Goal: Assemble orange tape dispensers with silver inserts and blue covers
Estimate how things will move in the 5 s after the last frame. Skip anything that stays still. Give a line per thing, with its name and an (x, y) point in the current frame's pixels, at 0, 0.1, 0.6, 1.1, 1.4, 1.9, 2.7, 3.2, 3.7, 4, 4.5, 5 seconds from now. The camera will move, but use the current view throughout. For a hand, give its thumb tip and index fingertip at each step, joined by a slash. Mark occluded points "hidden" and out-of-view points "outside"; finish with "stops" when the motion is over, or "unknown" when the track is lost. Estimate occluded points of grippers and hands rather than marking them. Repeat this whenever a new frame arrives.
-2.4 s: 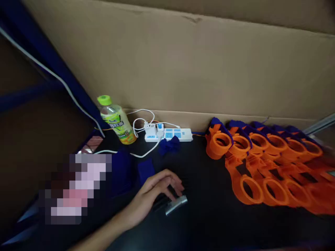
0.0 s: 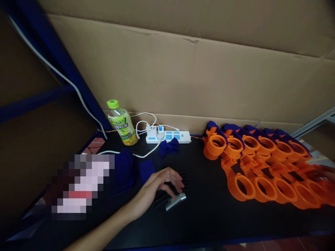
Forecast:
orange tape dispenser body: hidden hidden hidden (284, 161) (180, 204) (160, 177) (164, 178) (158, 180) (164, 193) (164, 192) (163, 198) (164, 210)
silver blade insert: hidden hidden hidden hidden hidden hidden hidden (180, 192) (192, 162) (191, 163) (188, 165) (187, 173)
left hand: (170, 169)/(181, 182) (170, 169)/(181, 182) (169, 170)/(180, 182) (171, 175)/(182, 183) (167, 219)/(186, 175) (159, 160)/(165, 160) (161, 163)/(162, 160) (159, 162)/(164, 159) (169, 172)/(174, 166) (169, 172)/(176, 169) (171, 175)/(175, 160) (175, 186)/(185, 182)

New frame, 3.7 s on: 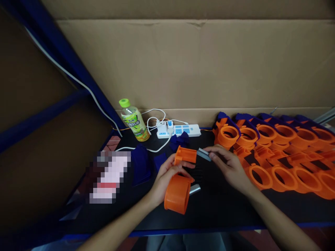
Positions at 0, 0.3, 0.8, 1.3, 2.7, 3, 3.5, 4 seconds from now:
orange tape dispenser body: (180, 183) (179, 182) (179, 188) (182, 198) (168, 177) (169, 175) (176, 175) (183, 190)
silver blade insert: (204, 154) (203, 155) (200, 157) (200, 164) (175, 142) (174, 142) (177, 145) (190, 155)
black plastic insert: hidden hidden hidden hidden hidden (201, 158) (201, 147) (192, 160)
left hand: (182, 164)/(187, 158) (183, 164)/(189, 161) (185, 166)/(187, 152) (190, 177)/(198, 172) (171, 151)/(175, 154) (170, 150)/(175, 152) (175, 153)/(177, 151) (189, 164)/(188, 158)
right hand: (211, 155)/(204, 152) (209, 156)/(203, 154) (207, 159)/(199, 156) (209, 171)/(196, 163) (199, 163)/(197, 159) (203, 161)/(200, 156) (203, 154)/(204, 147) (199, 165)/(199, 159)

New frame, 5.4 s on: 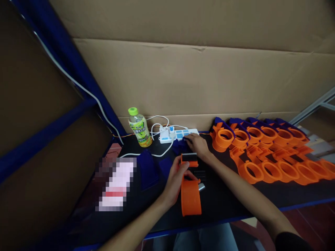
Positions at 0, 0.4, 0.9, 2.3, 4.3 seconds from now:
orange tape dispenser body: (191, 187) (186, 182) (190, 185) (189, 193) (186, 195)
silver blade insert: (189, 154) (178, 152) (181, 154) (182, 157) hidden
black plastic insert: (189, 158) (179, 155) (182, 158) (182, 162) hidden
small blue clip: (185, 141) (191, 144) (193, 156) (191, 165) hidden
blue dispenser cover: (165, 167) (165, 167) (165, 167) (165, 167) (178, 150)
left hand: (190, 161)/(188, 160) (182, 157)/(180, 158) (185, 159)/(182, 161) (185, 162)/(183, 162) (179, 161)/(191, 159)
right hand: (187, 141)/(183, 137) (192, 144)/(190, 141) (197, 159)/(192, 154) (195, 168)/(191, 161) (185, 147)/(185, 150)

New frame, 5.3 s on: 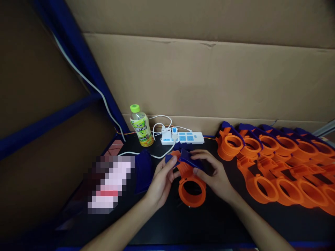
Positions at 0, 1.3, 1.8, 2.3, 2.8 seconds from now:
blue dispenser cover: (187, 159) (185, 164) (197, 174) (199, 177) (201, 178)
left hand: (176, 157)/(179, 153) (185, 167)/(178, 154) (189, 176)/(182, 156) (190, 180)/(183, 156) (193, 184)/(186, 157)

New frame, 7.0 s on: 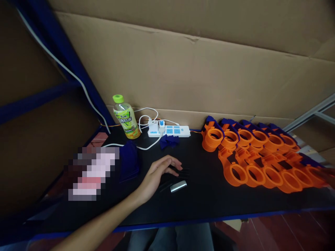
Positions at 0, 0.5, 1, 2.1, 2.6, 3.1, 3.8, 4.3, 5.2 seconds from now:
orange tape dispenser body: hidden hidden (266, 155) (165, 166) (164, 167) (163, 163) (161, 163) (161, 163) (163, 178)
silver blade insert: hidden hidden hidden hidden hidden hidden hidden (180, 187) (189, 156)
left hand: (171, 158)/(180, 166) (170, 158)/(180, 165) (179, 167)/(186, 164) (157, 149)/(166, 156) (158, 148)/(167, 158) (155, 146)/(163, 155) (152, 142)/(163, 157) (151, 142)/(164, 153) (171, 156)/(174, 157)

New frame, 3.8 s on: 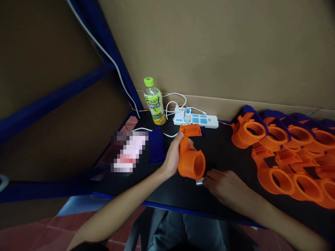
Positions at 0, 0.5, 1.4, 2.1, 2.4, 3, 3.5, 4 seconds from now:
orange tape dispenser body: (191, 154) (191, 154) (193, 171) (193, 180) (194, 183) (192, 169) (202, 181) (199, 179)
silver blade insert: hidden (208, 181) (221, 151) (216, 156) (213, 155) (203, 137) (207, 146) (205, 144)
black plastic insert: hidden hidden hidden hidden hidden (214, 151) (210, 151) (205, 149)
left hand: (182, 131)/(192, 147) (182, 131)/(193, 143) (203, 148)/(203, 149) (210, 163)/(211, 160) (212, 164)/(212, 162) (200, 143)/(197, 139) (209, 157)/(202, 150) (206, 152)/(204, 148)
right hand: (211, 184)/(208, 187) (220, 182)/(217, 184) (227, 151)/(224, 154) (220, 158)/(218, 160) (219, 155)/(216, 158) (217, 155)/(216, 153) (217, 157)/(214, 150) (218, 151)/(213, 146)

